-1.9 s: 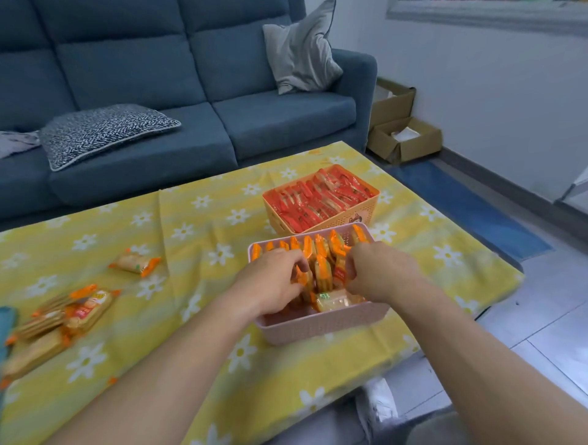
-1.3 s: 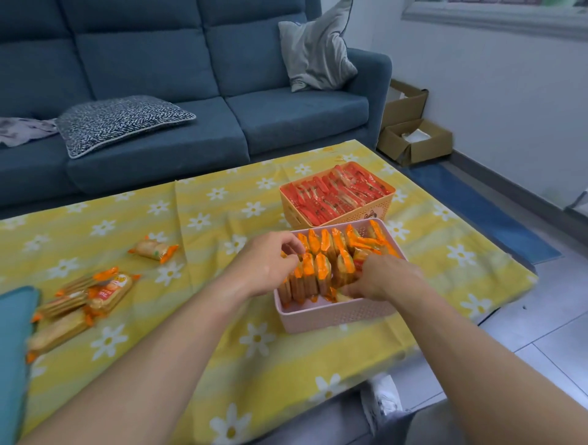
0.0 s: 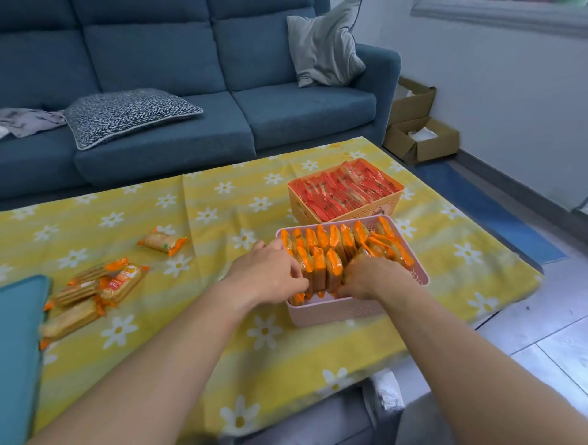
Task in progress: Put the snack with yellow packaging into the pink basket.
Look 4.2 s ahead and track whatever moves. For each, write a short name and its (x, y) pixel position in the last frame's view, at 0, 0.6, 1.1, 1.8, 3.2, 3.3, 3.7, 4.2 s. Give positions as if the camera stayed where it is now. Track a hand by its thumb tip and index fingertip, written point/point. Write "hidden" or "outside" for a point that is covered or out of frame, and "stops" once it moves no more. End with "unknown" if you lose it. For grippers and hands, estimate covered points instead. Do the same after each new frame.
yellow snack packet: (355, 289) (347, 288) (354, 277) (339, 284) (348, 272) (351, 272) hidden hidden
yellow snack packet: hidden hidden hidden hidden hidden hidden (381, 259) (373, 275)
left hand: (307, 280)/(301, 285) (302, 286)/(301, 286) (321, 283)/(317, 278) (318, 277)/(317, 267) (343, 276)/(346, 248) (352, 279)/(355, 256) (354, 272)/(353, 258) (346, 281)/(352, 259)
right hand: (325, 292)/(346, 286) (348, 282)/(360, 283) (351, 258)/(350, 270) (334, 285)/(351, 280) (358, 258)/(344, 253) (363, 257)/(352, 247) (404, 266)/(398, 248) (385, 269)/(379, 256)

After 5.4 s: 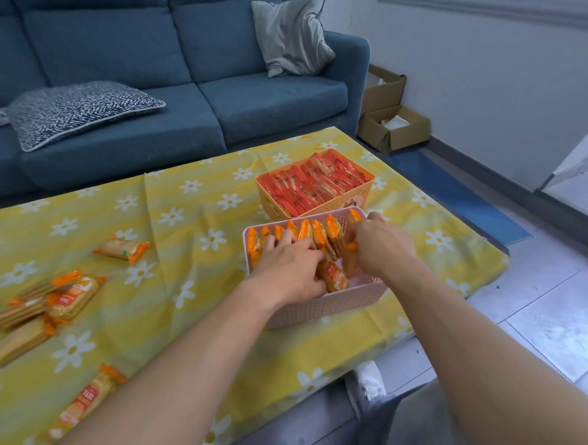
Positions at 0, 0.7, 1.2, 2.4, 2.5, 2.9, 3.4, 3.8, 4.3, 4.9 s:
yellow snack packet: (122, 249) (122, 249) (122, 249) (122, 249) (122, 249) (122, 249) (122, 249) (122, 249) (102, 236) (108, 278)
yellow snack packet: (86, 400) (86, 400) (86, 400) (86, 400) (83, 404) (69, 420) (52, 440) (68, 280) hidden hidden
bunch of yellow snack packets: (48, 309) (48, 309) (48, 309) (48, 309) (48, 309) (48, 309) (48, 309) (48, 309) (46, 298) (85, 314)
left hand: (325, 280)/(323, 262) (331, 272)/(332, 249) (336, 270)/(341, 242) (266, 262)/(271, 252) (255, 264)/(262, 251) (185, 275)/(197, 267) (65, 411)/(61, 398) (39, 352)/(28, 317) (16, 298)/(2, 304) (60, 310)/(36, 304)
right hand: (362, 250)/(350, 238) (349, 273)/(335, 266) (340, 262)/(339, 260) (368, 237)/(344, 211) (371, 243)/(348, 220) (287, 238)/(260, 228) (98, 438)/(74, 394) (87, 291)/(96, 270) (98, 247)/(115, 229) (89, 275)/(112, 275)

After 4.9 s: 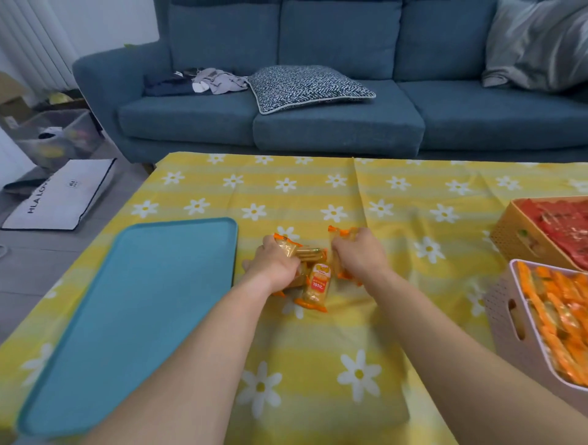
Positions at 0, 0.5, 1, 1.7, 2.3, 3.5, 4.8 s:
bunch of yellow snack packets: (303, 271) (316, 280) (323, 272) (326, 306) outside outside hidden
left hand: (298, 261)/(274, 245) (318, 304)/(290, 261) (311, 244)/(294, 235) (333, 285)/(327, 290) outside outside outside
right hand: (333, 241)/(340, 247) (319, 281)/(330, 280) (332, 270)/(339, 277) (327, 286)/(333, 280) outside outside outside

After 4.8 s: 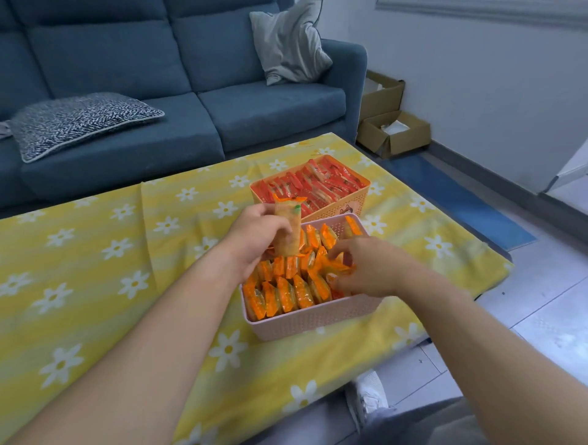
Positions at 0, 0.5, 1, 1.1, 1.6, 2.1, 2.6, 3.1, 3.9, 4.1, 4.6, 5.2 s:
yellow snack packet: (288, 227) (282, 231) (277, 231) (278, 230) (279, 231) (323, 231) (344, 242) (344, 259) (342, 257) (338, 252) (329, 242) (341, 258)
yellow snack packet: (336, 271) (345, 272) (348, 275) (347, 275) (358, 277) (358, 277) (375, 263) (379, 260) (372, 270) (368, 269) (368, 269) hidden
left hand: (289, 230)/(293, 218) (299, 207)/(299, 220) (294, 209)/(296, 221) (294, 209)/(296, 221) (302, 211)/(297, 216) (336, 207)/(333, 217) (345, 242)/(348, 211) (347, 263)/(354, 235) (340, 254)/(353, 246) (326, 243)/(340, 239) (308, 217)/(313, 209) (331, 239)/(348, 251)
right hand: (333, 278)/(330, 257) (344, 255)/(357, 248) (354, 251)/(345, 248) (352, 258)/(343, 256) (361, 244)/(349, 250) (372, 218)/(349, 206) (370, 242)/(373, 238) (374, 235)/(379, 229) (367, 248)/(367, 256) (379, 247)/(369, 259) (362, 245)/(370, 263) (351, 280)/(365, 264)

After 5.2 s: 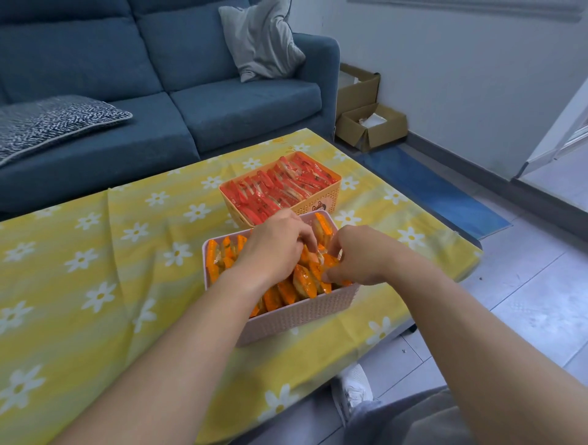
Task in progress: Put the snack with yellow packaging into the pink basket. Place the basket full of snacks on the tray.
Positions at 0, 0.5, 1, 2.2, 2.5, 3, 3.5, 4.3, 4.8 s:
pink basket: (283, 283) (283, 283) (283, 283) (283, 283) (283, 283) (283, 283) (283, 283) (282, 285) (56, 317)
yellow snack packet: hidden hidden (322, 235) (331, 228) (324, 217) (332, 230) (323, 230) hidden hidden
left hand: (299, 237)/(316, 249) (307, 253)/(314, 242) (307, 248)/(311, 239) (299, 243)/(311, 236) (339, 231)/(318, 204) (283, 217)/(293, 218) (278, 249)/(260, 221) (223, 274)/(225, 288) outside
right hand: (320, 278)/(335, 260) (333, 229)/(318, 225) (328, 252)/(320, 248) (347, 205)/(340, 208) (341, 196)/(337, 195) (323, 220)/(337, 214) (308, 225)/(315, 205) (332, 251)/(335, 261) (184, 252)/(177, 264)

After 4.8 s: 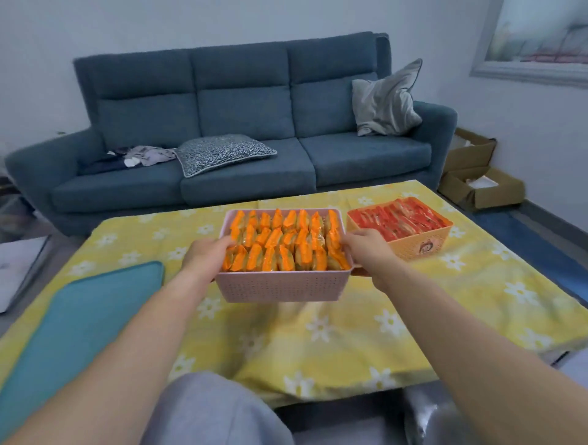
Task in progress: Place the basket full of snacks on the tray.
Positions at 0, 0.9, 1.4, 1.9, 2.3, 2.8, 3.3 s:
pink basket: (284, 256) (74, 316) (81, 294) (97, 299) stops
orange basket of red snacks: (401, 229) (401, 229) (401, 229) (401, 229) (393, 232) (382, 235) (227, 262)
left hand: (235, 239)/(234, 251) (15, 309)/(17, 314) (38, 287)/(32, 280) (243, 242)/(241, 233) (349, 237)/(337, 242) (350, 232)/(350, 240) (180, 251)/(182, 255)
right hand: (344, 243)/(339, 249) (121, 288)/(122, 297) (137, 276)/(145, 281) (310, 238)/(315, 246) (420, 225)/(435, 216) (416, 210)/(418, 217) (280, 233)/(281, 243)

